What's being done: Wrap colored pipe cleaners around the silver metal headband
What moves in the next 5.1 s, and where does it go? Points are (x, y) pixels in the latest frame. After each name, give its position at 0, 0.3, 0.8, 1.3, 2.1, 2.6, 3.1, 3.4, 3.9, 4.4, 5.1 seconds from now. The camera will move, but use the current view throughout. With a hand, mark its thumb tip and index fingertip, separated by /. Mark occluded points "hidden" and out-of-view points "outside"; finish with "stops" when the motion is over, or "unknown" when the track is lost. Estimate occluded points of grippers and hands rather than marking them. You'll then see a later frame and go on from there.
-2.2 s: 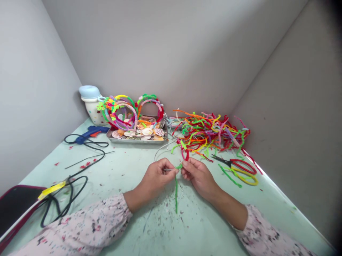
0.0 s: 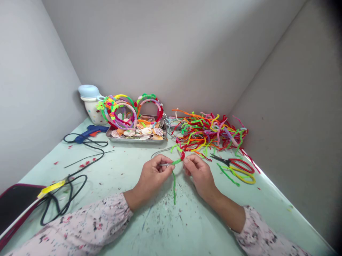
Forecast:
left hand: (174, 167)/(172, 165) (175, 167)/(173, 166) (174, 169)/(174, 168) (173, 168)/(174, 167) (172, 168)/(174, 167) (172, 168)/(173, 168) (172, 168)/(171, 162) (172, 168)/(170, 166) (172, 169)/(170, 169) (173, 168)/(173, 168) (171, 162)/(168, 176)
right hand: (185, 159)/(185, 165) (179, 164)/(177, 161) (180, 164)/(180, 166) (180, 165)/(180, 167) (179, 164)/(180, 168) (179, 165)/(179, 168) (181, 163)/(182, 166) (180, 163)/(180, 166) (179, 165)/(180, 169) (181, 165)/(181, 167) (178, 166)/(179, 168)

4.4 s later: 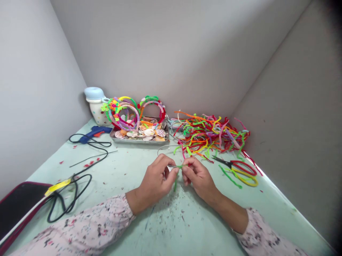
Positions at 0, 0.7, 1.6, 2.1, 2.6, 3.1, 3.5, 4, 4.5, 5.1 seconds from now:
green pipe cleaner: (176, 178) (178, 178) (182, 171) (180, 173) (180, 173) (177, 160) (176, 158) (175, 157) (176, 153) (178, 152)
left hand: (176, 169)/(176, 169) (174, 163)/(171, 176) (172, 158)/(170, 165) (176, 160)/(179, 169) (176, 161)/(178, 170) (175, 161)/(175, 169) (174, 161)/(174, 168) (175, 161)/(175, 166) stops
right hand: (183, 166)/(184, 168) (181, 168)/(181, 169) (187, 159)/(187, 161) (184, 165)/(184, 165) (183, 166)/(183, 166) (182, 165)/(183, 166) (182, 165)/(182, 167) stops

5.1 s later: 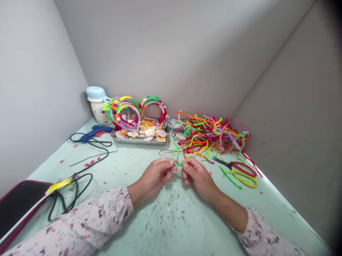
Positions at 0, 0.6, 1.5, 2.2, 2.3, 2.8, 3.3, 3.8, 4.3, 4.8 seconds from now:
green pipe cleaner: (178, 152) (181, 151) (182, 152) (183, 152) (183, 151) (179, 151) (176, 152) (176, 153) (173, 158) (172, 164)
left hand: (175, 162)/(176, 165) (175, 162)/(177, 163) (173, 160)/(178, 162) (174, 160)/(177, 163) (174, 160)/(177, 162) (173, 159)/(178, 165) (175, 158)/(178, 172) (178, 161)/(176, 175) (179, 165)/(176, 174) (180, 167)/(177, 172)

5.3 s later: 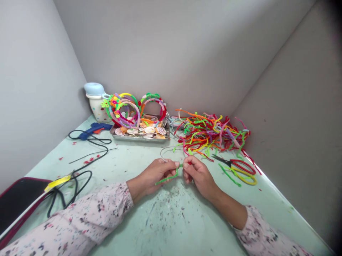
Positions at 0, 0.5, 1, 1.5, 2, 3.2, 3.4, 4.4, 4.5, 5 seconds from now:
green pipe cleaner: (170, 178) (169, 180) (169, 181) (170, 180) (170, 180) (172, 180) (174, 176) (179, 166) stops
left hand: (180, 164)/(174, 172) (180, 167)/(176, 171) (179, 168)/(176, 172) (179, 167)/(178, 171) (178, 167)/(178, 169) (180, 169)/(180, 170) (179, 169)/(179, 170) (177, 167)/(178, 167) (177, 167)/(178, 167) (177, 165)/(177, 163)

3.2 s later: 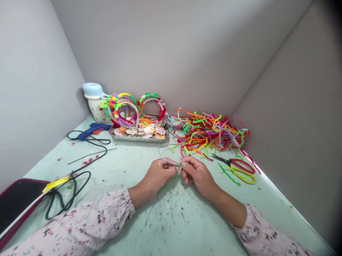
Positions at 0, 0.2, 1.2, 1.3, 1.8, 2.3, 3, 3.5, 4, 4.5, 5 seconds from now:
green pipe cleaner: (172, 180) (174, 176) (178, 166) (178, 166) (179, 166) (178, 172) (178, 170) (179, 170) (178, 170) (181, 165) (182, 164)
left hand: (180, 169)/(180, 169) (179, 169)/(179, 170) (176, 167)/(177, 167) (176, 167)/(177, 167) (176, 165)/(177, 163) (178, 166)/(179, 166) (178, 167)/(178, 164) (177, 168)/(182, 166) stops

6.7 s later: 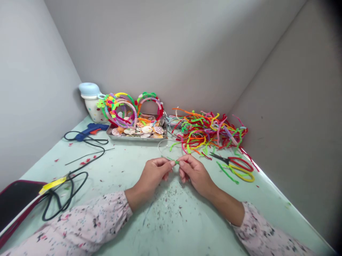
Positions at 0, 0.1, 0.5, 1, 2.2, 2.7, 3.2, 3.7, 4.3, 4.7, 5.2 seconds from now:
green pipe cleaner: (173, 161) (172, 160) (172, 156) (174, 152) (176, 150) (176, 150) (172, 149) (175, 148) (175, 150) stops
left hand: (175, 161)/(172, 171) (173, 159)/(171, 172) (173, 159)/(170, 171) (173, 159)/(170, 169) (173, 157)/(174, 161) (173, 158)/(175, 162) (168, 155)/(170, 157) (172, 157)/(175, 159) (174, 159)/(176, 164) stops
right hand: (180, 161)/(178, 164) (180, 162)/(178, 165) (179, 162)/(177, 165) (179, 161)/(177, 165) (182, 159)/(180, 163) (187, 155)/(182, 155) (197, 149)/(194, 146) (181, 159)/(180, 159) (180, 161)/(177, 162) stops

